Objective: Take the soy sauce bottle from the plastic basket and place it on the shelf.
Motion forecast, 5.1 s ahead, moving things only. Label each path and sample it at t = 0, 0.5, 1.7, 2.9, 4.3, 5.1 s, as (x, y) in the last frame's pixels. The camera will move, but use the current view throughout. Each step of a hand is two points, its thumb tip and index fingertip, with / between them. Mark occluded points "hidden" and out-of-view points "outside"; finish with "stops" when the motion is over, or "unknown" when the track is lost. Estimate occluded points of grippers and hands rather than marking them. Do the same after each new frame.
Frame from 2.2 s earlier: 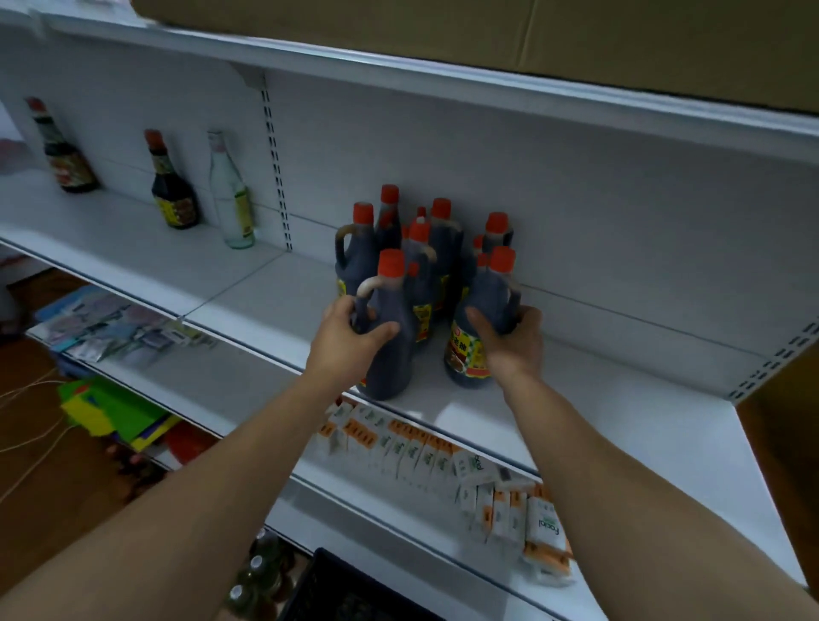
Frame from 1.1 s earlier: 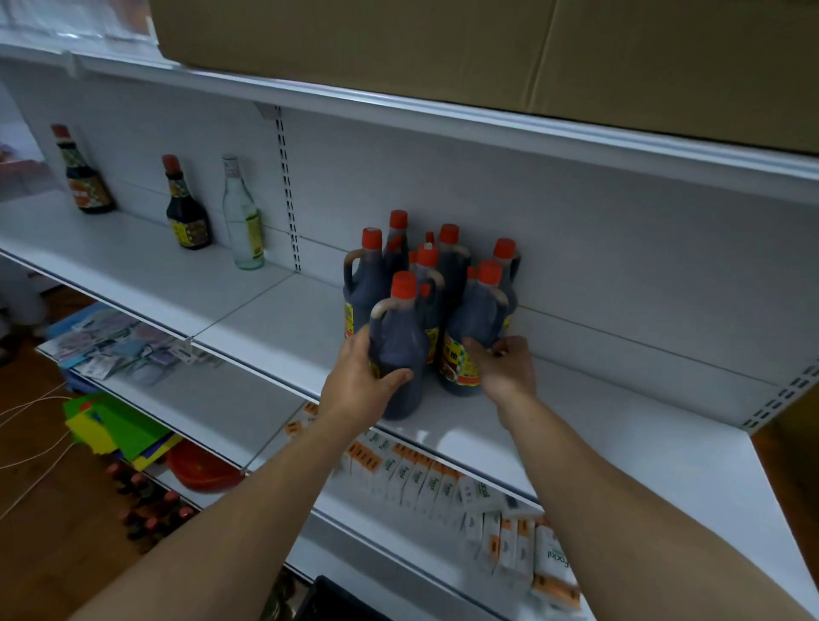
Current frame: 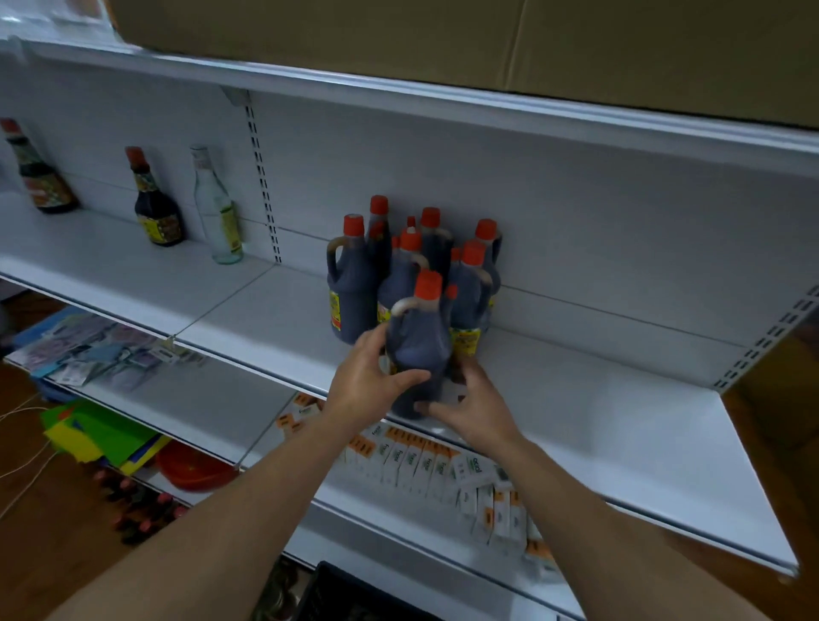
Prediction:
dark soy sauce jug with red cap: (420, 350) (524, 358) (533, 285) stops
left hand: (427, 370)/(402, 323) (488, 351)/(465, 304) (473, 359)/(459, 316) outside outside outside
right hand: (417, 407)/(439, 361) (501, 394)/(539, 364) (528, 343)/(551, 324) (637, 608)/(624, 587) outside outside

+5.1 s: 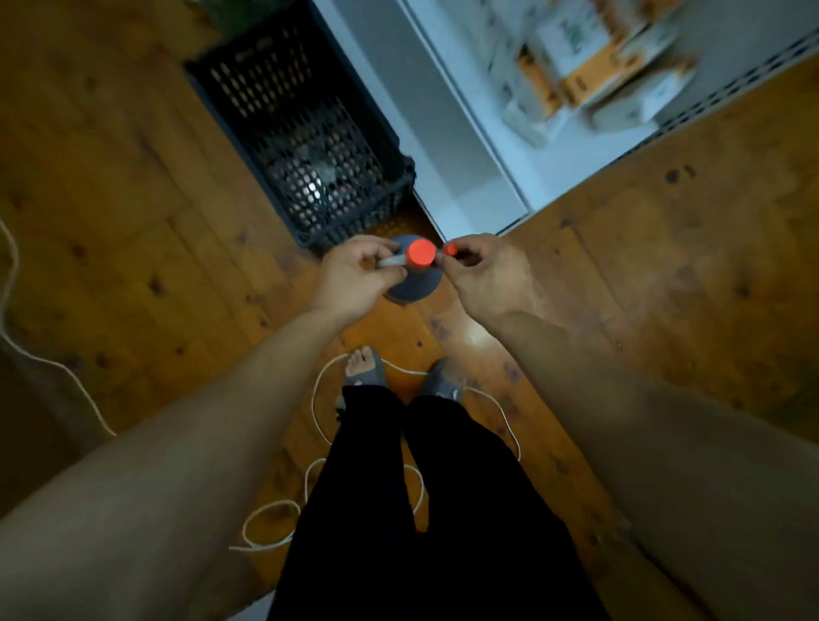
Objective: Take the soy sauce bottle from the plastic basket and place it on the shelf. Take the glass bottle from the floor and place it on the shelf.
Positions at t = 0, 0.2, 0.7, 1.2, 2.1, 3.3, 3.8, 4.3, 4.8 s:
dark soy sauce jug with red cap: (412, 268) (387, 216) hidden hidden hidden hidden hidden hidden hidden
left hand: (402, 274)/(398, 274) (372, 197)/(363, 197) unknown
right hand: (437, 251)/(441, 250) (433, 163)/(443, 159) unknown

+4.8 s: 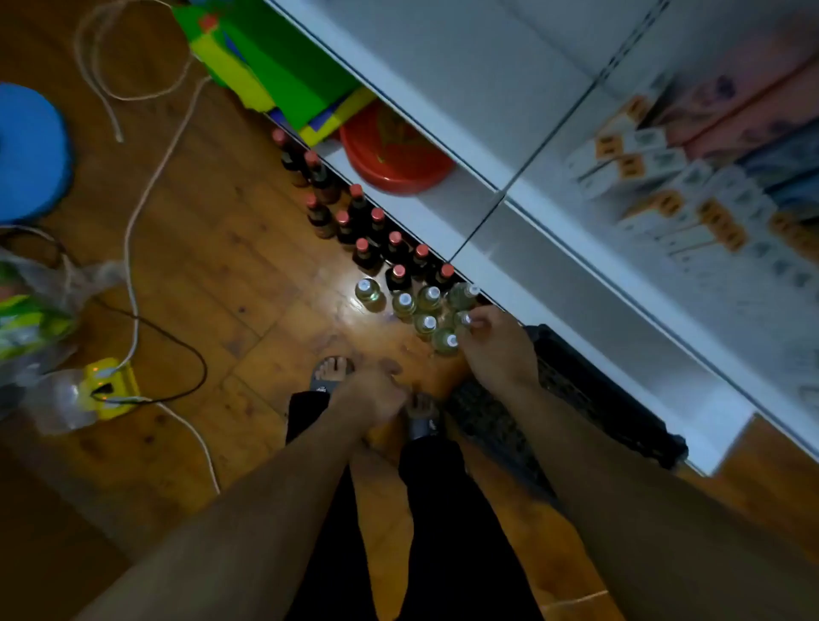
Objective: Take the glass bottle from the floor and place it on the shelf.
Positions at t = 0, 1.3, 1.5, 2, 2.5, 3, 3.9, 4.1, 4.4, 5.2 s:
clear glass bottle with yellow label: (404, 305) (397, 308) (392, 302) (426, 204) outside outside outside outside outside outside
clear glass bottle with yellow label: (426, 325) (420, 324) (425, 320) (503, 229) outside outside outside outside outside outside
left hand: (403, 379)/(397, 364) (402, 313)/(404, 301) (403, 306)/(403, 295) (461, 162)/(457, 152) unknown
right hand: (459, 322)/(464, 313) (420, 322)/(426, 317) (428, 316)/(433, 307) (540, 174)/(561, 173) unknown

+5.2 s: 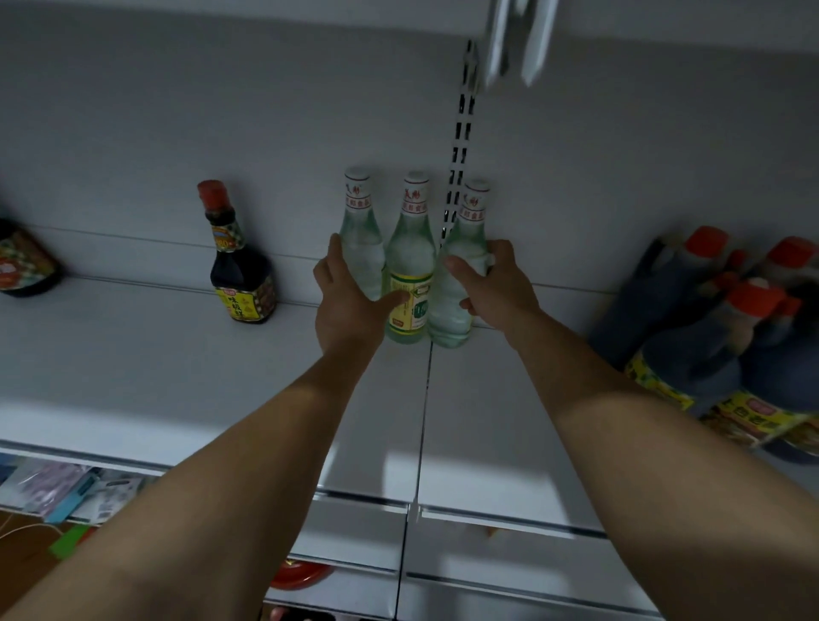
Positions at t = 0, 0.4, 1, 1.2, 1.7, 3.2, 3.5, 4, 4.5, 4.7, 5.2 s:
clear glass bottle with yellow label: outside outside outside outside outside outside outside outside outside (263, 518) (353, 364)
clear glass bottle with yellow label: outside outside outside outside outside outside outside outside outside (392, 546) (451, 372)
left hand: (408, 292)/(335, 236) (403, 288)/(331, 240) (419, 418)/(401, 425) (407, 518)/(390, 514) outside outside outside outside outside/(234, 579) (243, 462)/(252, 449) (368, 284)/(383, 270)
right hand: (445, 253)/(472, 252) (441, 253)/(476, 243) (444, 355)/(458, 345) (431, 433)/(443, 418) outside/(415, 614) outside outside outside outside/(396, 615) (396, 491)/(416, 475) (454, 286)/(462, 266)

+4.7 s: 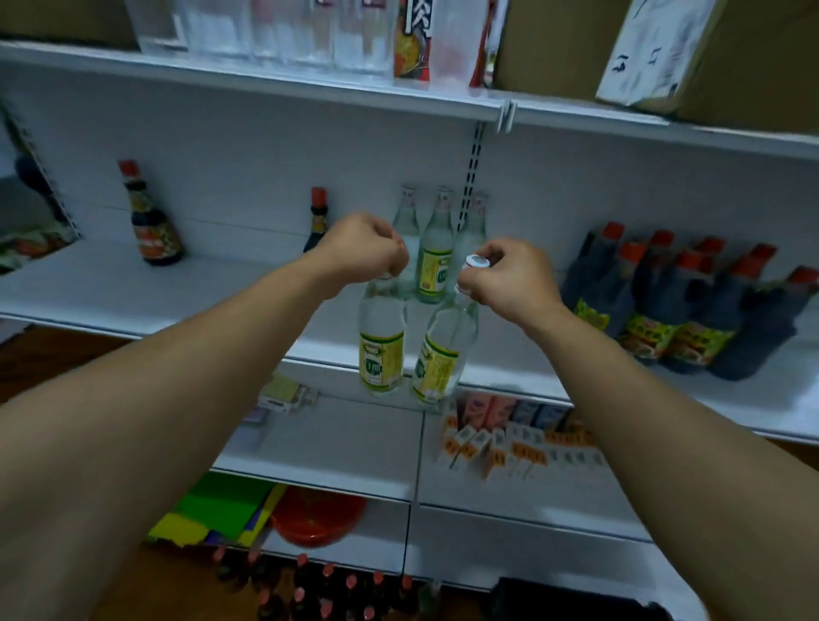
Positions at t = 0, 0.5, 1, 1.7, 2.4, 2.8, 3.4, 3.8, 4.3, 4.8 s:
clear glass bottle with yellow label: (381, 330) (419, 277) (414, 270) (411, 254) (411, 247) (403, 260) stops
clear glass bottle with yellow label: (447, 339) (471, 285) (466, 280) (504, 262) (499, 256) stops
left hand: (400, 266)/(397, 269) (429, 230)/(437, 223) (431, 259)/(416, 239) (422, 246)/(407, 236) (415, 243)/(396, 235) (404, 242)/(379, 238) (390, 368)/(389, 373) (397, 508)/(389, 515) (424, 612)/outside (430, 615)/(417, 609)
right hand: (459, 279)/(466, 275) (473, 232)/(477, 224) (453, 258)/(475, 265) (500, 240)/(513, 245) (498, 239)/(513, 243) (499, 259)/(516, 263) (447, 317)/(452, 314) (439, 425)/(442, 421) (464, 566)/(465, 559) outside

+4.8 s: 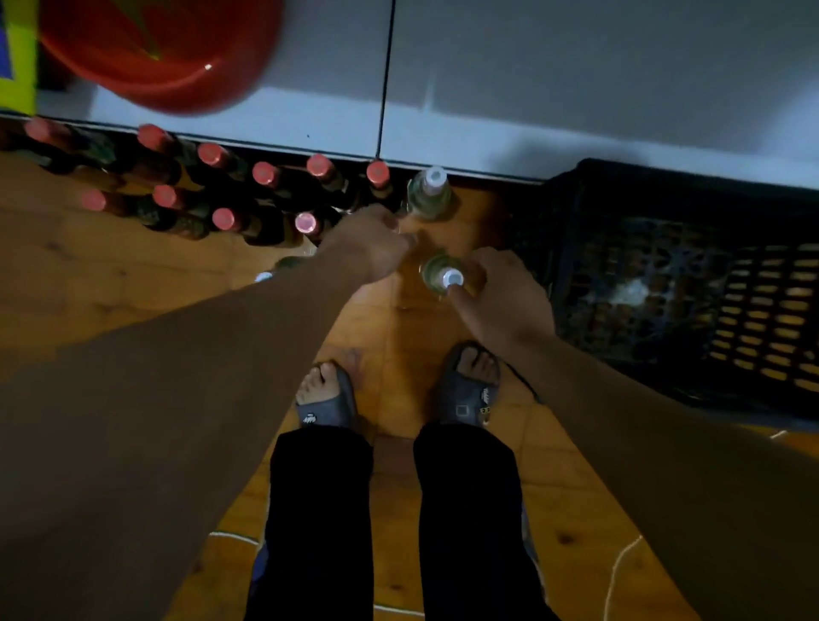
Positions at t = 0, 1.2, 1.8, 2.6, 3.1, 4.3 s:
clear glass bottle with yellow label: (430, 193) (418, 177) hidden hidden hidden hidden
clear glass bottle with yellow label: (443, 274) (464, 259) hidden hidden hidden hidden
left hand: (418, 233)/(395, 220) (430, 184)/(427, 154) unknown
right hand: (456, 277)/(461, 261) (474, 265)/(472, 241) unknown

